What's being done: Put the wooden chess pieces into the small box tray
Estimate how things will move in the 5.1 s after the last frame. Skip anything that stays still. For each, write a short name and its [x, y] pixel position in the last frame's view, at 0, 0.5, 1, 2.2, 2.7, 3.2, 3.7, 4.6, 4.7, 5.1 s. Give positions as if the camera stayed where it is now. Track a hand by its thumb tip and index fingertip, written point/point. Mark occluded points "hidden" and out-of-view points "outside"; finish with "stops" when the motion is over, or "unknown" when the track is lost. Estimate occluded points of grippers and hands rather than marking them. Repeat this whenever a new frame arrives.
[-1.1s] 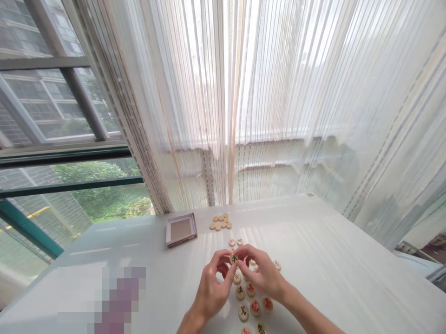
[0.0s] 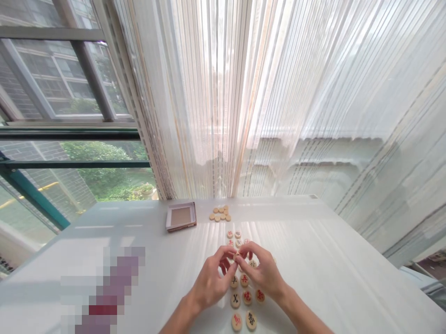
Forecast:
right hand: [239, 257]/[239, 258] [240, 265]/[236, 258] [239, 261]/[235, 254] [238, 256]/[240, 261] [240, 261]/[236, 253] [237, 267]/[233, 261] [240, 261]/[235, 252] [238, 257]/[239, 260] [239, 256]/[239, 259] [240, 262]/[235, 253]

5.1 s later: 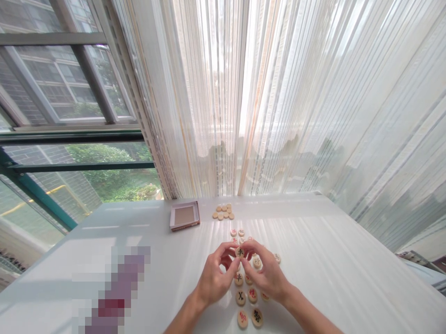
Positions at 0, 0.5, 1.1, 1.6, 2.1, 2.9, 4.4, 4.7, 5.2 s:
left hand: [242, 258]/[241, 247] [240, 255]/[239, 254] [240, 257]/[239, 249] [240, 257]/[240, 253] [234, 255]/[235, 255] [240, 260]/[240, 252] [239, 262]/[238, 250] [240, 267]/[241, 254] [239, 261]/[238, 253]

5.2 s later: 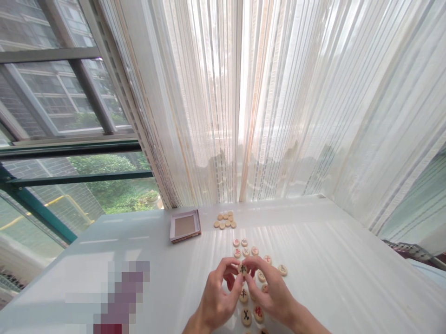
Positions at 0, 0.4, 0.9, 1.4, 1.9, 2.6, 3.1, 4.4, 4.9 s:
round wooden chess piece with black character: [243, 269] [239, 266] [240, 263] [228, 265] [227, 273] [229, 276] stops
left hand: [243, 275]/[242, 266] [240, 269]/[237, 270] [242, 271]/[241, 260] [228, 270]/[227, 263] [225, 278]/[228, 274] [230, 273]/[233, 272] [228, 285]/[232, 274] stops
right hand: [248, 275]/[243, 266] [245, 278]/[239, 273] [247, 271]/[239, 260] [251, 271]/[243, 271] [250, 277]/[242, 281] [255, 278]/[241, 283] [256, 279]/[241, 284] [256, 277]/[242, 281] [255, 272]/[247, 274]

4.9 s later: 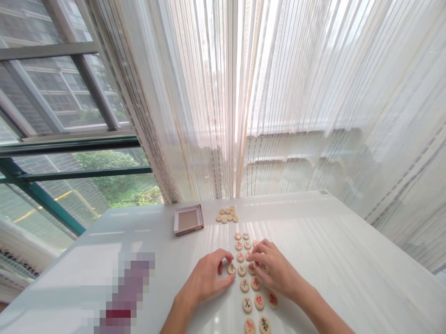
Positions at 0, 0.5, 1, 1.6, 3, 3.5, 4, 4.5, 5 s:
round wooden chess piece with black character: [219, 218] [219, 218] [219, 218] [219, 218] hidden [244, 262] [243, 259] [242, 257] [239, 256]
left hand: [231, 275]/[233, 264] [231, 275]/[233, 267] [231, 274]/[233, 267] [230, 275]/[233, 267] [218, 229]/[223, 232] [244, 261]/[249, 260] [241, 260]/[243, 255] [241, 261]/[241, 253] [241, 260]/[238, 262]
right hand: [255, 264]/[247, 266] [254, 267]/[251, 268] [253, 267]/[250, 270] [256, 270]/[244, 270] [257, 252]/[249, 250] [247, 265]/[246, 261] [247, 266]/[240, 254] [249, 264]/[242, 253] [246, 268]/[239, 264]

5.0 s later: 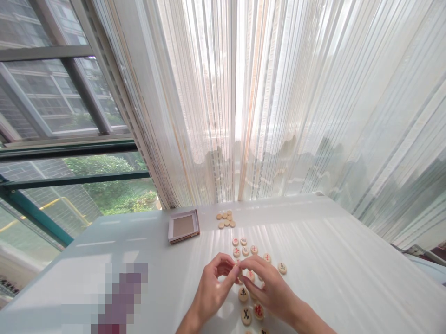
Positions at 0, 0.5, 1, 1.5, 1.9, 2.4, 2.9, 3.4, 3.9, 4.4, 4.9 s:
round wooden chess piece with black character: [238, 264] [239, 266] [243, 268] [244, 271] [242, 268] [237, 266] [240, 269] [240, 264] [243, 267] stops
left hand: [239, 268]/[237, 270] [238, 271]/[239, 264] [243, 276]/[244, 264] [243, 279]/[246, 265] [243, 275]/[245, 261] [241, 272]/[238, 268] [237, 268]/[240, 263] [241, 272]/[240, 260] [243, 275]/[242, 263] [248, 282]/[247, 271] [242, 278]/[242, 266]
right hand: [245, 277]/[237, 272] [247, 273]/[239, 263] [246, 271]/[243, 267] [249, 268]/[246, 271] [249, 274]/[242, 265] [245, 278]/[239, 274] [244, 276]/[240, 266] [246, 274]/[240, 262] [248, 270]/[242, 264] [244, 270]/[246, 275] [248, 271]/[243, 268]

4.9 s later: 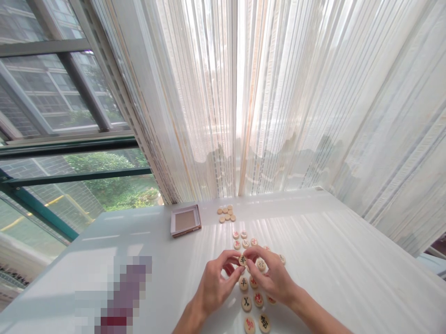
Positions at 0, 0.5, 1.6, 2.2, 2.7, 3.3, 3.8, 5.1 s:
round wooden chess piece with black character: [242, 261] [242, 258] [241, 256] [244, 261] [242, 258] [237, 259] [240, 259] [227, 248]
left hand: [242, 268]/[242, 256] [241, 264]/[241, 254] [239, 264]/[239, 253] [245, 271]/[246, 260] [242, 267]/[241, 255] [241, 265]/[237, 261] [238, 261]/[239, 257] [229, 253]/[225, 246]
right hand: [248, 261]/[243, 259] [246, 264]/[241, 254] [247, 263]/[240, 253] [245, 260]/[245, 262] [248, 264]/[243, 256] [243, 269]/[239, 265] [245, 267]/[238, 257] [251, 253]/[246, 249]

